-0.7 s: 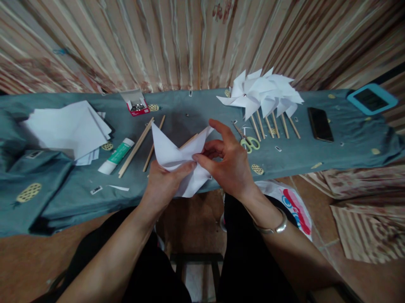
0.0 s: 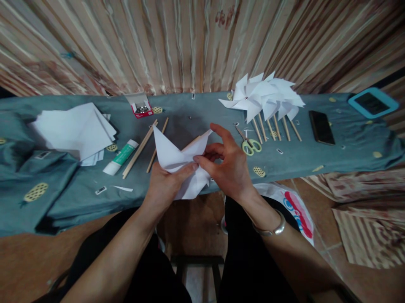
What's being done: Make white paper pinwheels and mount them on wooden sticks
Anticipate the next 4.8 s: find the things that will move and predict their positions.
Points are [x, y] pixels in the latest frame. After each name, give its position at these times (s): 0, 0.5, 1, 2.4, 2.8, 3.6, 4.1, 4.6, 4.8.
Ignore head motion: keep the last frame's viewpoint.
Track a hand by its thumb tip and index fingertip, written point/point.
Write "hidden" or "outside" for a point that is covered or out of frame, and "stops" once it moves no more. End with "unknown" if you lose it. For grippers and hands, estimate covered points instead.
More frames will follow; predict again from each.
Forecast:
white paper pinwheel: [187, 162] [187, 161] [165, 148] [188, 153] [189, 155] [190, 158] [191, 160] [197, 172] [201, 176]
silver thumbtack: hidden hidden [224, 149] hidden [199, 158] hidden hidden hidden hidden
left hand: [199, 164]/[192, 157] [196, 162]/[189, 153] [177, 151]/[166, 143] [195, 154]/[188, 152] [199, 156]/[192, 153] [200, 160]/[193, 154] [199, 163]/[193, 157] [208, 175]/[201, 167] [213, 181]/[205, 171]
right hand: [196, 158]/[207, 124] [194, 159]/[207, 124] [237, 147]/[232, 145] [207, 160]/[204, 160] [204, 160]/[203, 161] [201, 161]/[198, 153] [200, 162]/[196, 152] [206, 173]/[205, 158] [210, 177]/[211, 165]

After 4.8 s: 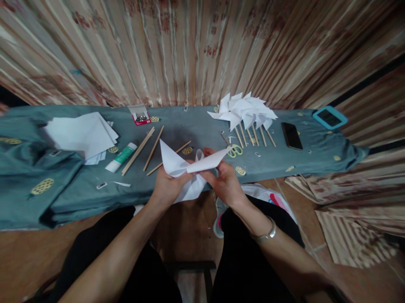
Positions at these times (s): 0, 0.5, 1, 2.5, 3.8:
white paper pinwheel: [189, 169] [186, 167] [186, 173] [182, 181] [184, 179]
left hand: [198, 172]/[192, 165] [194, 168]/[187, 161] [195, 174]/[189, 167] [187, 182]/[183, 177] [187, 180]/[184, 174]
right hand: [196, 170]/[198, 161] [196, 168]/[208, 136] [201, 179]/[191, 151] [187, 182]/[185, 171] [189, 175]/[189, 166]

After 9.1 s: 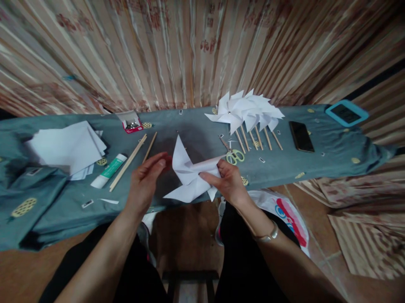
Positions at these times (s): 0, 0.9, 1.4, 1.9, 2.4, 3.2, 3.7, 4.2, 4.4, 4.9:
white paper pinwheel: [193, 174] [192, 172] [181, 186] [180, 187] [182, 187] [183, 191] [183, 194] [185, 193] [183, 198] [175, 200]
wooden stick: hidden [190, 162] [184, 171] [187, 173] [190, 174] [159, 194] [148, 200] [160, 221] [164, 228] [173, 244]
left hand: [168, 161]/[168, 155] [185, 168]/[186, 167] [179, 181]/[184, 178] [179, 186]/[184, 182] [179, 186]/[184, 182] [172, 192]/[181, 180] [165, 196]/[177, 184] [174, 203]/[183, 200] [181, 211]/[180, 210] [178, 216]/[173, 212]
right hand: [199, 174]/[201, 167] [208, 176]/[204, 160] [197, 185]/[195, 168] [198, 181]/[193, 172] [201, 184]/[194, 171] [199, 186]/[198, 169] [198, 192]/[195, 174] [201, 185]/[190, 177] [190, 188]/[184, 185] [180, 191]/[180, 191]

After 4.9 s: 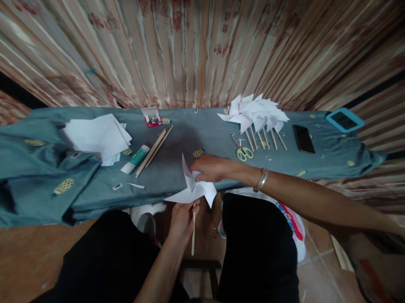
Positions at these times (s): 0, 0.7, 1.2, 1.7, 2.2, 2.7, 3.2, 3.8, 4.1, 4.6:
white paper pinwheel: [195, 187] [192, 185] [192, 184] [191, 183] [192, 183] [192, 183] [195, 158] [200, 127] [205, 127] [204, 127]
wooden stick: [194, 223] [198, 221] [199, 220] [198, 216] [198, 217] [200, 217] [200, 200] [203, 162] [207, 161] [206, 159]
silver thumbtack: hidden hidden hidden hidden hidden hidden [195, 157] [200, 126] stops
left hand: [199, 200]/[193, 196] [200, 196]/[197, 196] [200, 195]/[197, 195] [199, 194]/[195, 196] [200, 195]/[198, 195] [202, 213]/[201, 208] [206, 195]/[201, 189] [209, 160]/[204, 156] [212, 159]/[206, 156] [211, 158]/[205, 155]
right hand: [199, 180]/[197, 180] [195, 179]/[193, 176] [195, 177]/[192, 175] [195, 177]/[190, 176] [195, 178]/[190, 175] [197, 179]/[194, 174] [200, 124]/[200, 116] [228, 136]/[221, 136] [224, 137]/[219, 139] [223, 141]/[218, 144]

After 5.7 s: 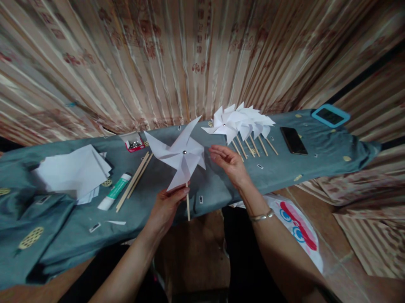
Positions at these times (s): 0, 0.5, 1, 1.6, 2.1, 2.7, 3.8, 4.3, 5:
white paper pinwheel: [184, 153] [182, 154] [180, 153] [179, 152] [183, 154] [176, 153] [175, 154] [181, 155] [174, 155]
silver thumbtack: [185, 152] [182, 153] [180, 152] [180, 152] [184, 154] [177, 152] [176, 152] [181, 154] [175, 154]
right hand: [211, 156]/[212, 149] [202, 164]/[203, 158] [195, 172]/[195, 166] [196, 174]/[198, 174] [211, 160]/[212, 152] [199, 166]/[201, 169] [184, 183]/[186, 190] [202, 163]/[205, 157] [193, 171]/[195, 177]

